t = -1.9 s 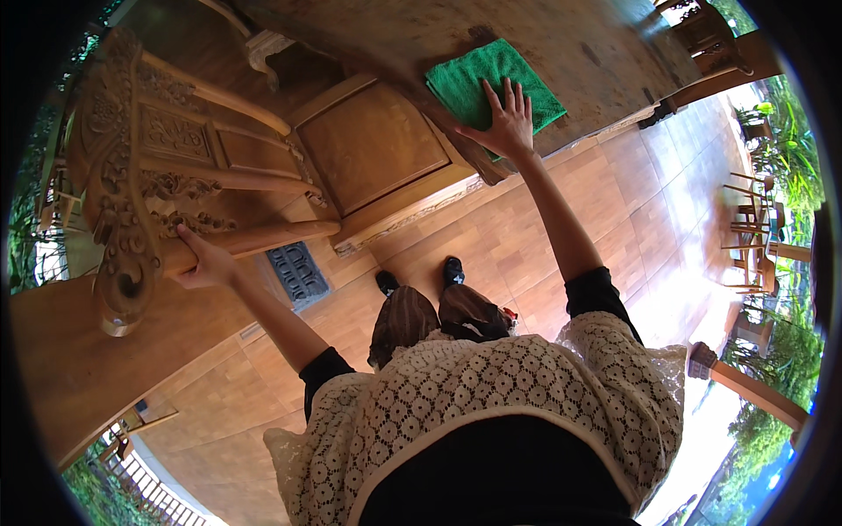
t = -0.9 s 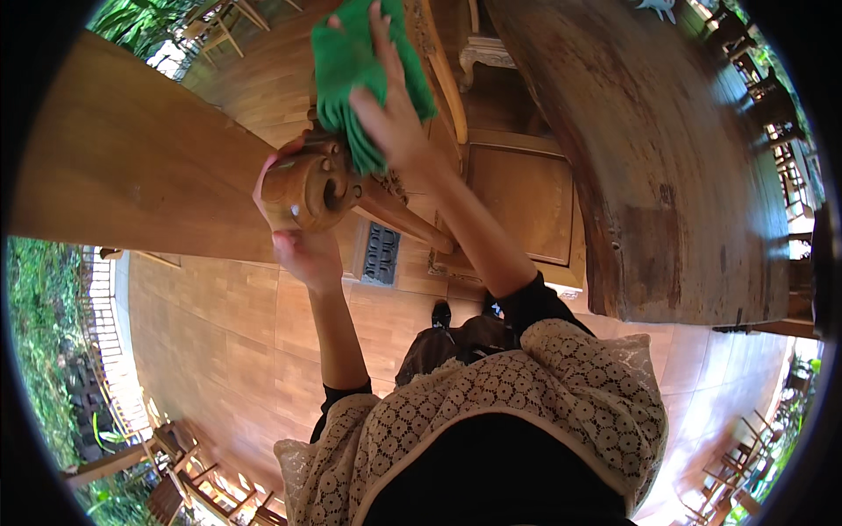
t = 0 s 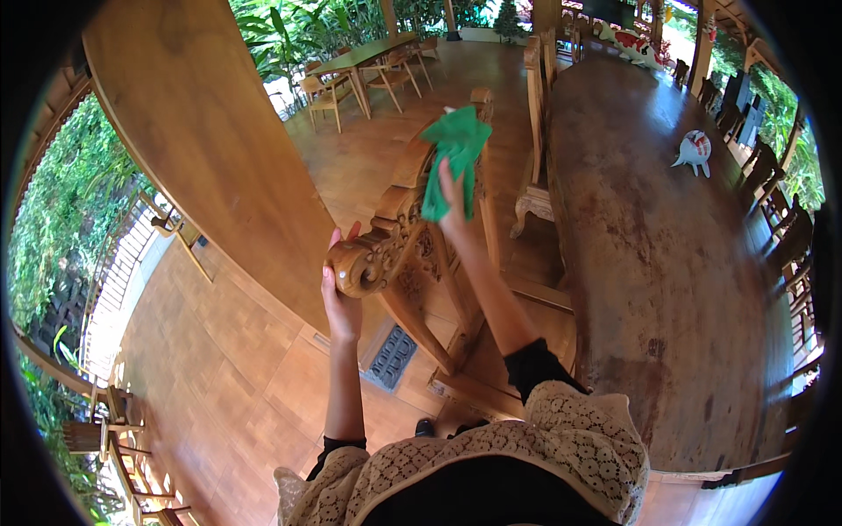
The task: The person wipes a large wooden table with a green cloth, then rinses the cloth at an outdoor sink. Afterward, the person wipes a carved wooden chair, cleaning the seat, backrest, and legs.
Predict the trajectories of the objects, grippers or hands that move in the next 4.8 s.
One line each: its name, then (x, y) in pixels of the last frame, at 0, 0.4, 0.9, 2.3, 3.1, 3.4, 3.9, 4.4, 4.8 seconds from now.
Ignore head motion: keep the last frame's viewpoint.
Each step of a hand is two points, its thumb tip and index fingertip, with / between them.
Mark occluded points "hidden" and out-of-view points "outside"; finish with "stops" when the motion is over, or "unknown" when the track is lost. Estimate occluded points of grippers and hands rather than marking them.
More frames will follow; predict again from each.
green cloth: (454, 158) (434, 177) (466, 224) (480, 193) (466, 273) (451, 269) (438, 344) (429, 319) (461, 363)
left hand: (324, 262)/(338, 227) (315, 272)/(331, 235) (301, 266)/(318, 227) (322, 283)/(297, 253) (337, 269)/(314, 241) (320, 271)/(300, 233) (381, 301)/(358, 275) (384, 290)/(382, 285) (384, 289)/(364, 279)
right hand: (444, 163)/(460, 147) (421, 198)/(424, 162) (446, 223)/(468, 211) (479, 185)/(479, 189) (447, 279)/(459, 262) (427, 286)/(436, 272) (421, 348)/(431, 337) (415, 340)/(430, 330) (467, 360)/(456, 368)

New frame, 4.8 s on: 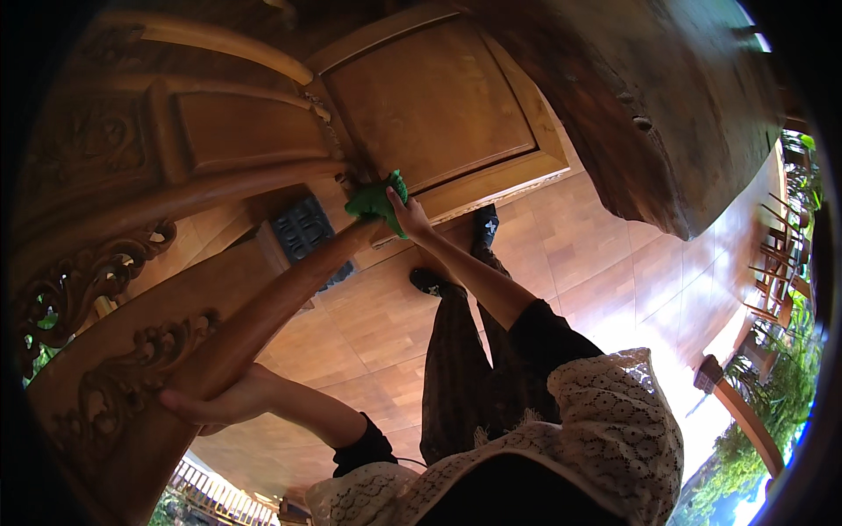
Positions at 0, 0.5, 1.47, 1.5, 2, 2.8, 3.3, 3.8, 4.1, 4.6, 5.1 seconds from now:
green cloth: (379, 201) (163, 149) (402, 140) (408, 148) (401, 178) (419, 169) (407, 38) (415, 137) (503, 158) (440, 155) (340, 245)
left hand: (156, 390)/(146, 380) (283, 368)/(265, 344) (403, 213)/(390, 199) (401, 221)/(388, 208) (386, 264)/(374, 257) (314, 287)/(294, 292) (317, 294)/(300, 299) (314, 293)/(294, 295) (306, 292)/(288, 294) (305, 276)/(285, 279) (296, 326)/(250, 298)
right hand: (381, 194)/(380, 209) (179, 238)/(167, 164) (410, 184)/(401, 166) (414, 196)/(406, 170) (398, 200)/(382, 184) (419, 192)/(414, 176) (382, 52)/(396, 39) (412, 166)/(415, 137) (501, 181)/(502, 157) (421, 185)/(428, 168) (342, 276)/(333, 251)

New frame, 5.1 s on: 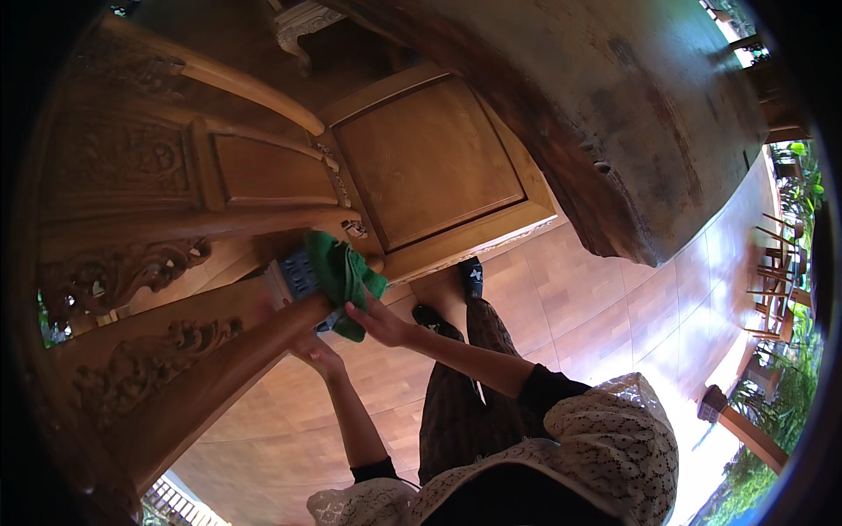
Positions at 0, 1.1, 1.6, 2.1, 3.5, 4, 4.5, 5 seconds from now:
green cloth: (343, 280) (273, 287) (275, 284) (285, 288) (260, 502) outside outside outside
carved wooden chair: (250, 174) (232, 171) (235, 166) (220, 162) (175, 232) (209, 157) (173, 114) (171, 92)
left hand: (301, 344)/(260, 317) (180, 368)/(136, 323) (184, 395)/(132, 305) (183, 447)/(118, 290) (102, 457)/(49, 323) unknown
right hand: (344, 308)/(337, 286) (273, 348)/(271, 294) (278, 345)/(269, 296) (284, 347)/(279, 302) (209, 470)/(196, 448) (251, 400)/(277, 342) (428, 435)/(517, 413) (151, 7)/outside

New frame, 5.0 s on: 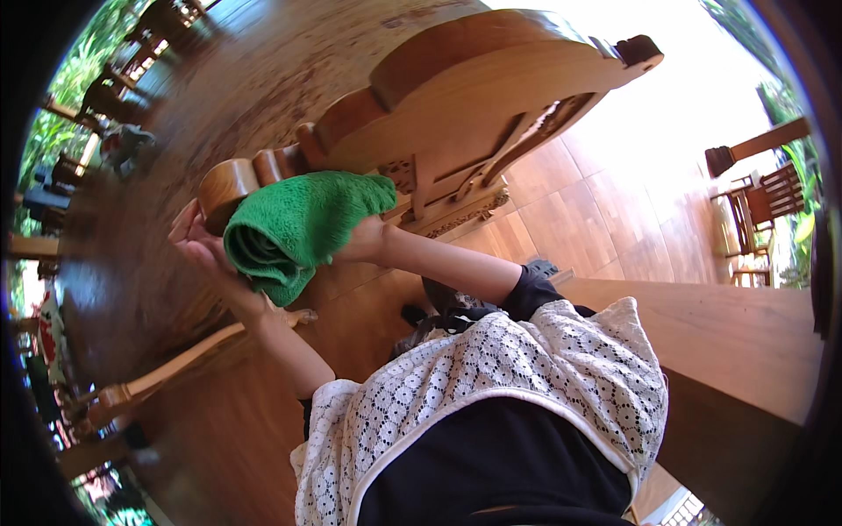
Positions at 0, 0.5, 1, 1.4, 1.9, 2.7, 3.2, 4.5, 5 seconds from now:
green cloth: (300, 226) (541, 134) (349, 230) (380, 246) (455, 186) (544, 143) (440, 178) (345, 284) (239, 389)
left hand: (184, 241)/(196, 199) (188, 237)/(210, 179) (180, 230)/(197, 181) (167, 215)/(175, 159) (162, 215)/(170, 148) (146, 250)/(142, 182) (162, 246)/(146, 174) (354, 364)/(354, 362) (248, 414)/(254, 392)
right hand: (309, 240)/(297, 200) (484, 140)/(491, 119) (344, 242)/(337, 216) (355, 265)/(372, 233) (458, 178)/(443, 166) (547, 140)/(541, 133) (426, 183)/(440, 173) (343, 271)/(340, 263) (237, 361)/(232, 363)

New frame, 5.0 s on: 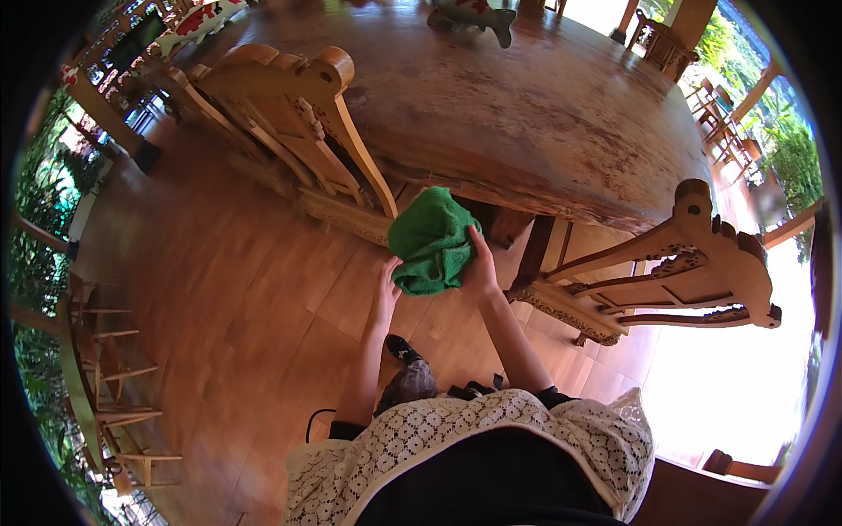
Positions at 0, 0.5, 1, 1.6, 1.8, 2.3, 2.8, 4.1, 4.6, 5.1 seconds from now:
green cloth: (432, 241) (445, 191) (469, 129) stops
carved wooden chair: (296, 145) (296, 145) (296, 145) (296, 145) (296, 145) (300, 142) (304, 144) (320, 192) (256, 209) (253, 235)
left hand: (382, 264)/(396, 258) (418, 172)/(418, 172) (448, 103)/(432, 87) (387, 157)/(395, 153) (293, 176)/(281, 174) (234, 109)/(235, 113) (220, 106)/(229, 108) (204, 156)/(210, 146) unknown
right hand: (473, 227)/(447, 221) (477, 185)/(473, 182) (488, 147)/(501, 142) (447, 136)/(459, 111) (355, 160)/(369, 119) (339, 130)/(358, 115) (337, 144)/(353, 135) (367, 199)/(375, 195) (269, 248)/(288, 229) (272, 278)/(289, 261)

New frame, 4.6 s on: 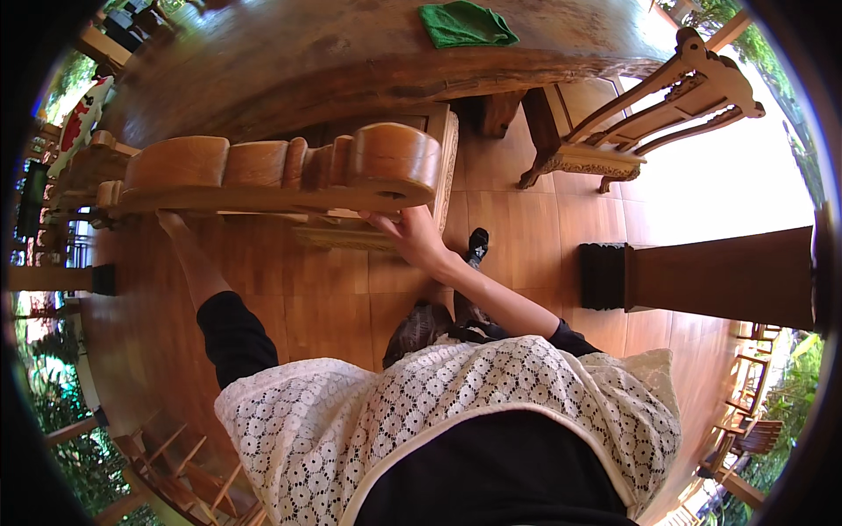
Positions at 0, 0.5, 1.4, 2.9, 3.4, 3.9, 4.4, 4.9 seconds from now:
green cloth: (466, 25) (466, 25) (455, 28) (357, 267) (190, 249) (313, 243) (277, 246) (315, 246)
carved wooden chair: (303, 197) (324, 228) (315, 253) stops
right hand: (366, 219)/(374, 187) (398, 248)/(403, 218) (445, 61)/(434, 25) (428, 295)/(388, 321) (174, 294)/(156, 278) (306, 266)/(290, 263) (289, 272)/(262, 270) (316, 277)/(295, 263)

